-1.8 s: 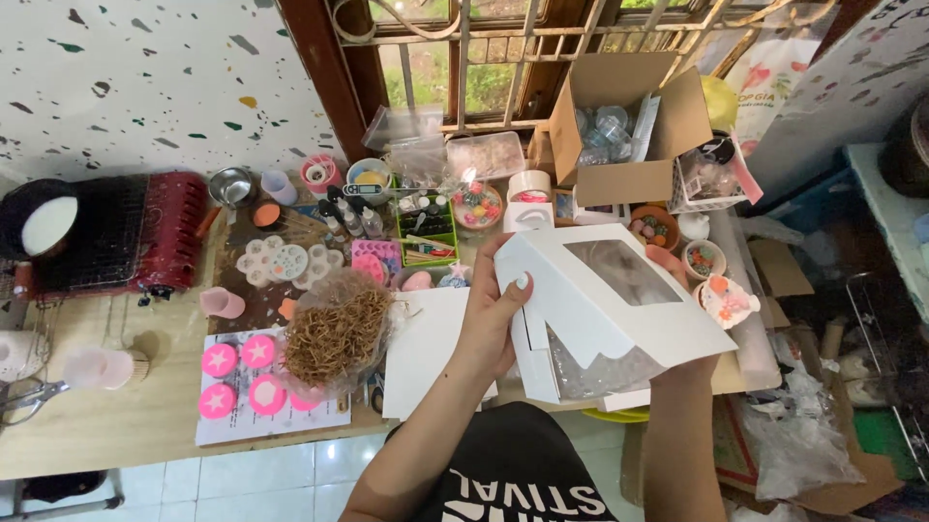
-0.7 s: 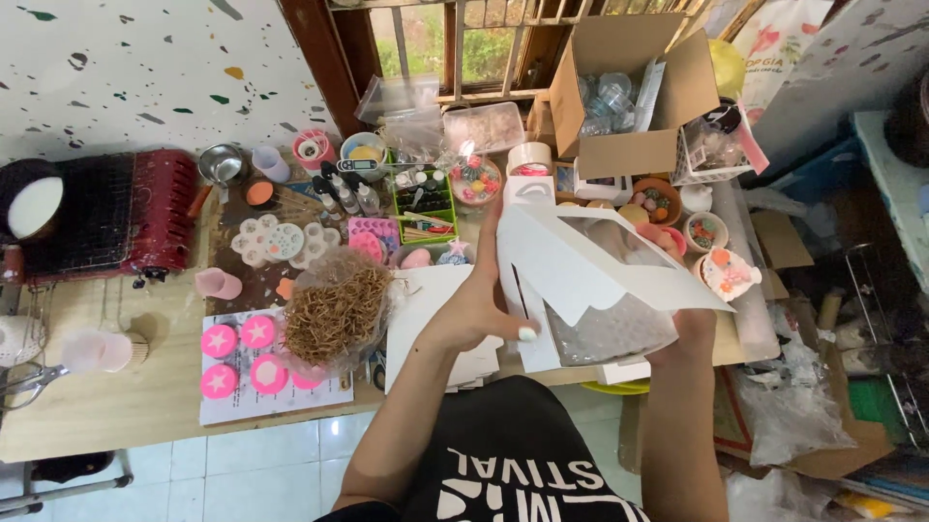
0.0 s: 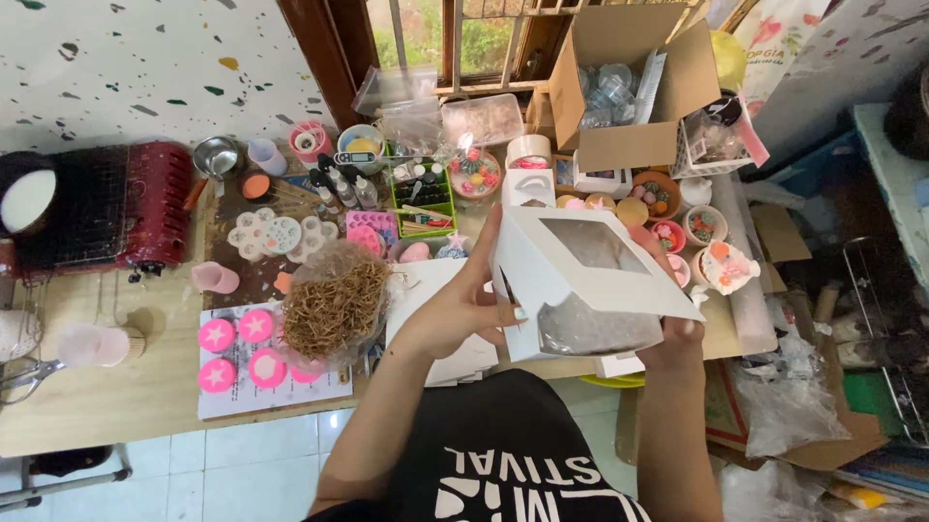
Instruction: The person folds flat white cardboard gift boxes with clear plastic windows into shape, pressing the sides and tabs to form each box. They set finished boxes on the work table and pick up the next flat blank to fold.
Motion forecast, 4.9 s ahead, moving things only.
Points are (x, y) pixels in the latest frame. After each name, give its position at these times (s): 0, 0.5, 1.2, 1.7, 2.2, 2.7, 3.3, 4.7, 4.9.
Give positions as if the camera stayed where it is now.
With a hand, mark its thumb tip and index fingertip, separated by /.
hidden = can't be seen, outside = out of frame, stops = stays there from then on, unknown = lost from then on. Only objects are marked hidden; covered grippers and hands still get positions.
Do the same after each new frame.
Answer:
white folded window box: (585, 283) (562, 290) (561, 282) (537, 283) (530, 279) (533, 254) (547, 242) (526, 222) (500, 225)
left hand: (523, 321)/(492, 209) (498, 310)/(473, 226) (504, 291)/(473, 223) (479, 281)/(463, 231) (471, 291)/(457, 227) (483, 280)/(454, 202) (521, 351)/(491, 246) (499, 307)/(452, 234) (460, 303)/(468, 253)
right hand: (688, 321)/(631, 232) (655, 307)/(600, 245) (637, 311)/(595, 238) (606, 285)/(589, 244) (588, 290)/(577, 249) (571, 328)/(587, 264) (584, 318)/(596, 277) (582, 315)/(580, 289) (532, 330)/(548, 290)

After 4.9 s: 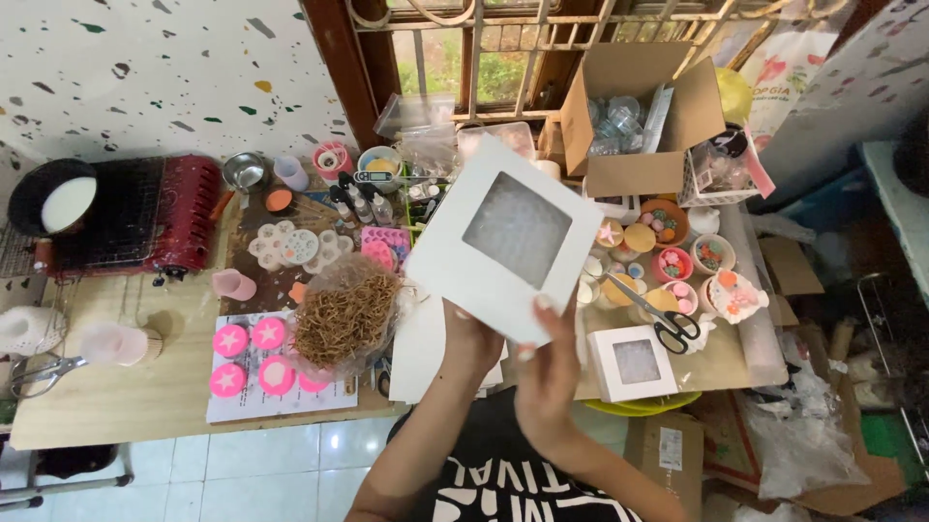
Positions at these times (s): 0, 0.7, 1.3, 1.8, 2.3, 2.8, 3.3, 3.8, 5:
white folded window box: (505, 239) (496, 237) (502, 248) (496, 267) (508, 257) (511, 230) (506, 234) (502, 231) (506, 224)
left hand: (464, 312)/(474, 266) (476, 297)/(472, 247) (486, 284)/(460, 224) (436, 264)/(456, 246) (429, 276)/(465, 255) (499, 277)/(474, 240) (486, 286)/(470, 250) (487, 284)/(471, 247) (504, 298)/(454, 240)
right hand: (532, 339)/(548, 301) (497, 323)/(518, 211) (505, 321)/(516, 222) (521, 353)/(505, 262) (501, 336)/(502, 281) (500, 305)/(514, 267) (508, 298)/(516, 264) (523, 314)/(527, 267) (529, 295)/(539, 272)

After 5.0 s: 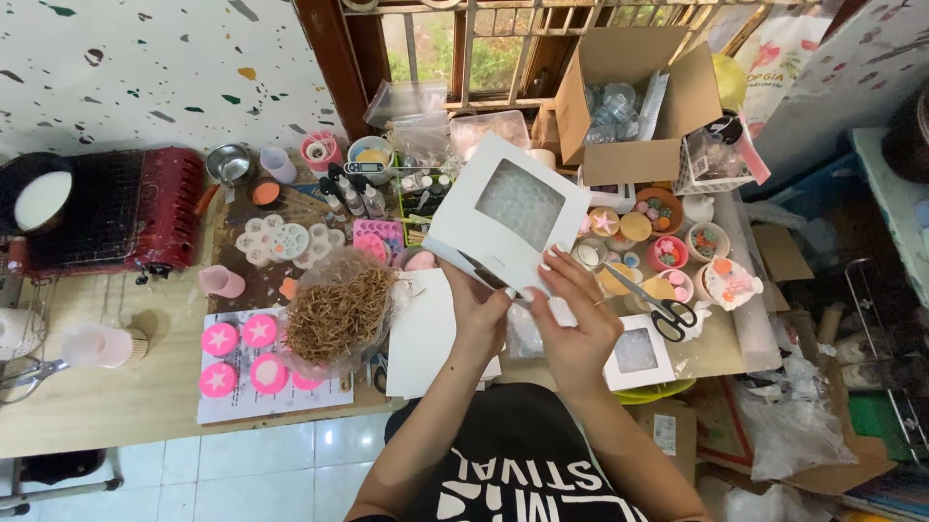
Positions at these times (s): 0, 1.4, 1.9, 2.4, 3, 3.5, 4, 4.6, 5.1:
white folded window box: (508, 215) (512, 395) (517, 389) (523, 388) (509, 389) (520, 382) stops
left hand: (507, 291)/(454, 232) (476, 332)/(517, 334) (480, 329)/(520, 327) (494, 329)/(529, 327) (506, 334)/(543, 344) (521, 354)/(556, 335) (530, 343)/(551, 333) (524, 355)/(540, 332) (524, 353)/(541, 333)
right hand: (533, 288)/(544, 264) (526, 373)/(521, 332) (540, 349)/(529, 328) (540, 353)/(513, 328) (504, 376)/(483, 351) (542, 355)/(542, 320) (559, 367)/(552, 342) (539, 377)/(545, 349) (533, 368)/(537, 349)

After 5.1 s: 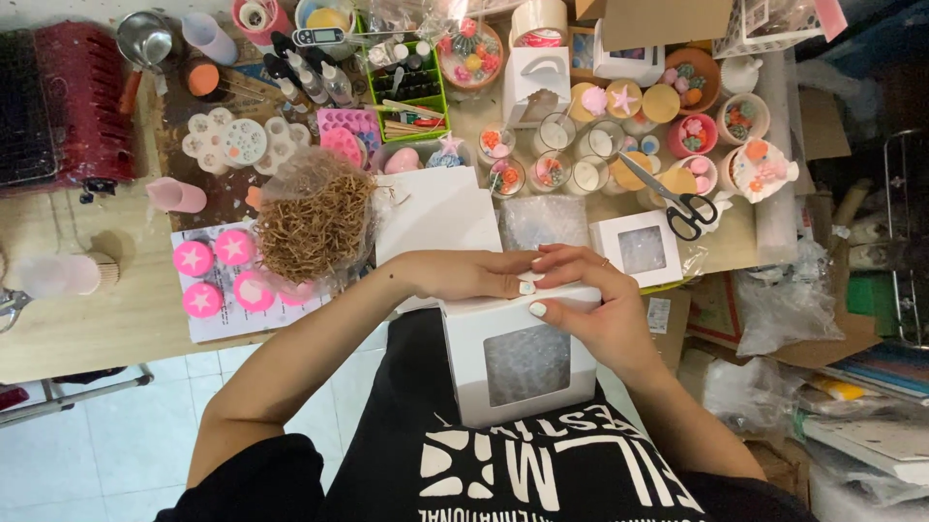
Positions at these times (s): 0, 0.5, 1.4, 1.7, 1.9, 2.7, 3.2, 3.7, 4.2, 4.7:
white folded window box: (520, 355) (546, 338) (616, 302) (679, 286) (665, 273) (670, 255) (675, 237) (644, 267) stops
black-handled scissors: (672, 202) (672, 202) (672, 202) (672, 202) (672, 202) (743, 253) (712, 251) stops
left hand: (525, 288)/(544, 257) (502, 322)/(537, 269) (545, 251)/(557, 246) (564, 252)/(569, 252) (526, 264)/(532, 262) (603, 277)/(602, 284) (613, 263)/(587, 249) (556, 273)/(555, 276) (401, 277)/(374, 266) (424, 265)/(389, 256)
right hand: (535, 310)/(540, 288) (560, 302)/(564, 287) (617, 311)/(610, 295) (661, 326)/(653, 317) (643, 310)/(642, 301) (729, 263)/(747, 261) (700, 264)/(706, 270) (661, 249)/(670, 233) (467, 259)/(482, 230) (470, 264)/(489, 236)

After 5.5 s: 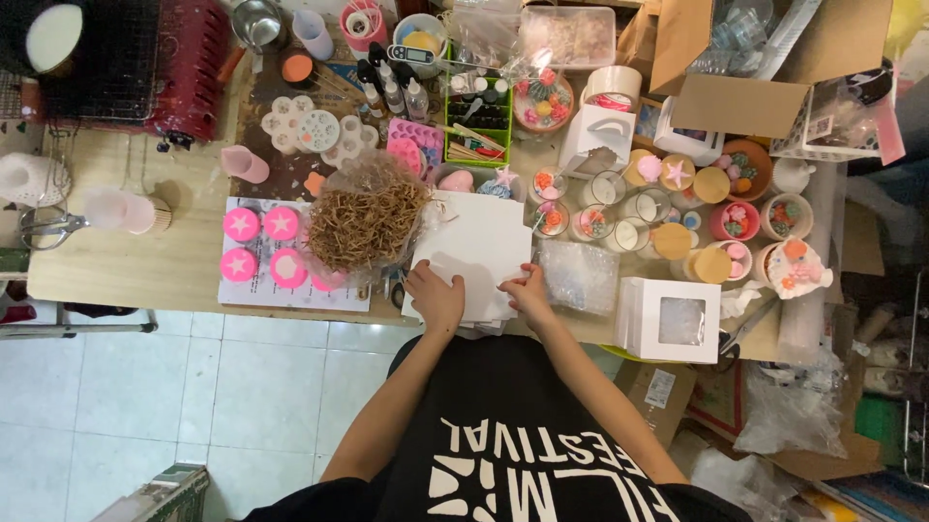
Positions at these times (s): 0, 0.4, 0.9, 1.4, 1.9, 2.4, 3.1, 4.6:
white window box blank: (470, 258) (471, 258) (481, 256) (500, 247) (534, 197) (528, 175) (560, 186) (600, 199)
left hand: (456, 278)/(425, 262) (452, 276)/(422, 263) (467, 267)/(461, 263) (421, 244)/(431, 224) (418, 224)/(484, 212) (446, 210)/(438, 178) (500, 218)/(491, 197) (530, 192)/(532, 163)
right hand: (501, 286)/(522, 265) (500, 286)/(522, 265) (504, 282)/(525, 266) (603, 258)/(582, 250) (716, 231)/(682, 213) (693, 295)/(684, 279) (652, 211)/(652, 190) (711, 174)/(702, 162)

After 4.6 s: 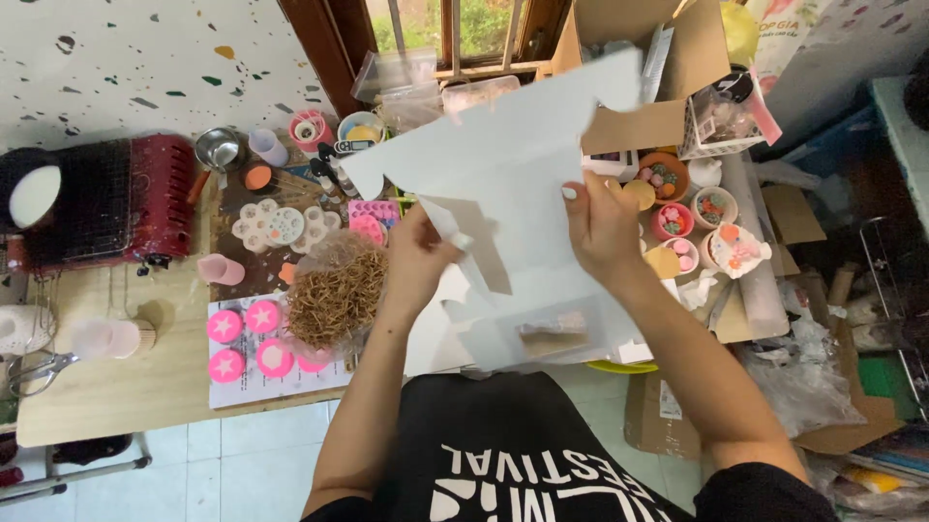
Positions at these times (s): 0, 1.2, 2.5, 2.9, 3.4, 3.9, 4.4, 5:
white window box blank: (508, 218) (566, 164) (502, 281) (510, 312) (508, 306) (509, 296) (459, 220) (490, 242)
left hand: (454, 226)/(451, 203) (479, 306)/(476, 291) (474, 299)/(404, 235) (445, 288)/(413, 262) (437, 310)/(439, 288) (451, 292)/(459, 277) (466, 285)/(422, 265) (486, 313)/(450, 293)
right hand: (579, 177)/(574, 170) (620, 246)/(617, 234) (567, 275)/(561, 255) (572, 293)/(572, 272) (571, 314)/(562, 287) (570, 290)/(563, 276) (595, 274)/(578, 256) (609, 229)/(585, 214)

